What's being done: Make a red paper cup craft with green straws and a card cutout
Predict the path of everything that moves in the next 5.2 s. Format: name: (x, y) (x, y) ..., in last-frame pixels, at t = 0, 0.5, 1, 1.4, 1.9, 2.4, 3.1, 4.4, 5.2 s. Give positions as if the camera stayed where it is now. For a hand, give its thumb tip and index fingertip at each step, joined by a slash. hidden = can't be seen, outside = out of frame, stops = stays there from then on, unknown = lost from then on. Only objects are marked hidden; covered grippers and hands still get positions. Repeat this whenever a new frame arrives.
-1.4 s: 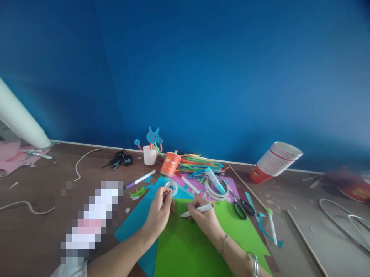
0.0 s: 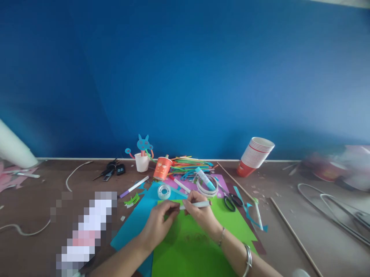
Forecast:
white marker pen: (195, 205) (203, 214) (196, 200) stops
black-handled scissors: (231, 200) (231, 200) (231, 200) (230, 201) (238, 196) (226, 210) (209, 206) (202, 206) (202, 217)
green card with drawn shapes: (190, 223) (190, 223) (190, 223) (190, 223) (196, 224) (174, 176) (181, 194) hidden (184, 183)
left hand: (178, 210)/(181, 208) (182, 216)/(187, 215) (170, 197)/(170, 200) (172, 203)/(178, 199) (186, 231)/(186, 211) (173, 189)/(170, 179) (174, 204)/(176, 188) unknown
right hand: (182, 199)/(189, 206) (182, 203)/(190, 210) (232, 196)/(221, 187) (232, 202)/(230, 195) (243, 201)/(234, 192) (217, 211)/(211, 200) (208, 215)/(198, 206) (200, 212)/(192, 207) (192, 216)/(189, 212)

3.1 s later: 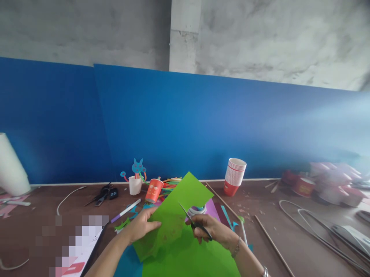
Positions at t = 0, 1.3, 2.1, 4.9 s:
black-handled scissors: (194, 223) (187, 223) (188, 235) (191, 237)
green card with drawn shapes: (171, 215) hidden (173, 204) (178, 225)
right hand: (192, 232)/(186, 226) (184, 228)/(179, 227) (178, 233)/(178, 233) (193, 247)/(200, 251)

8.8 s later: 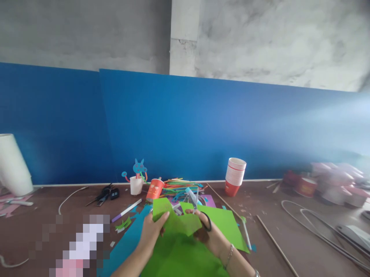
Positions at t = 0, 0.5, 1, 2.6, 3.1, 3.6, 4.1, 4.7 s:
black-handled scissors: (198, 212) (202, 210) (180, 221) (178, 227) stops
green card with drawn shapes: (176, 219) (174, 205) hidden (149, 207) (148, 205) (147, 204) (146, 203) (147, 201)
left hand: (169, 211)/(166, 213) (177, 223)/(177, 219) unknown
right hand: (193, 211)/(189, 215) (190, 214)/(193, 207) (171, 222)/(172, 227) (168, 231)/(171, 232) (169, 231)/(172, 234) (168, 232)/(171, 236) stops

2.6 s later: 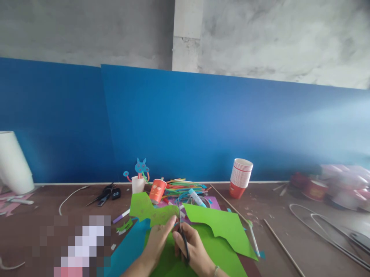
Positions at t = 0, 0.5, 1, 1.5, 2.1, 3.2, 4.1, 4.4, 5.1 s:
black-handled scissors: (182, 231) (181, 231) (180, 231) (180, 231) (180, 232) (192, 221) (193, 228) (182, 230) (181, 233)
green card with drawn shapes: (151, 209) (150, 207) (149, 206) (148, 205) (150, 203) (173, 203) (197, 206) (178, 187) (191, 202)
left hand: (176, 215)/(178, 231) (175, 216)/(178, 223) (173, 214)/(175, 221) (173, 216)/(175, 223) (173, 218)/(175, 221) (183, 237)/(185, 228) (180, 221)/(179, 222) (169, 209)/(169, 211) (172, 220)/(171, 220)
right hand: (172, 235)/(175, 236) (172, 235)/(175, 238) (171, 237)/(175, 240) (171, 239)/(174, 241) (170, 239)/(173, 242) (182, 221)/(184, 228) (181, 220)/(184, 227) (172, 235)/(174, 237) (172, 242)/(174, 243)

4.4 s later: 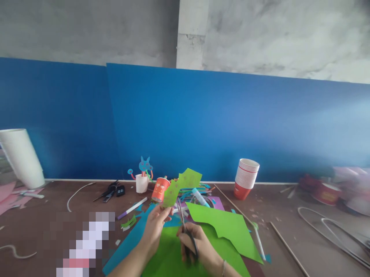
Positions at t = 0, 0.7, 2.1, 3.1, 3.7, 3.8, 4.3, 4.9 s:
green card with drawn shapes: (181, 185) (195, 201) (197, 206) (196, 205) (198, 205) (198, 205) (197, 208) (199, 208)
left hand: (172, 207)/(172, 209) (175, 219)/(174, 219) (175, 220)/(173, 220) (176, 215)/(173, 222) (177, 216)/(176, 225) stops
right hand: (175, 233)/(177, 236) (175, 240)/(176, 241) stops

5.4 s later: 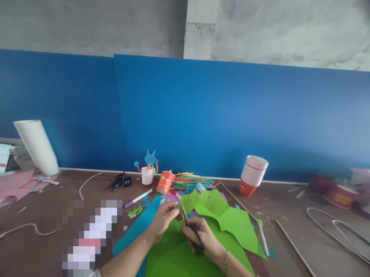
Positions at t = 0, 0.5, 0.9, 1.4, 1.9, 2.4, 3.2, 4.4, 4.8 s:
green card with drawn shapes: (203, 202) (203, 202) (203, 202) (206, 205) (204, 205) (200, 204) (204, 212) hidden (205, 215)
left hand: (181, 210)/(181, 217) (181, 210)/(180, 217) (181, 208)/(182, 217) (181, 210)/(180, 220) (180, 210)/(179, 220) (181, 209)/(181, 221) (179, 212)/(176, 224) unknown

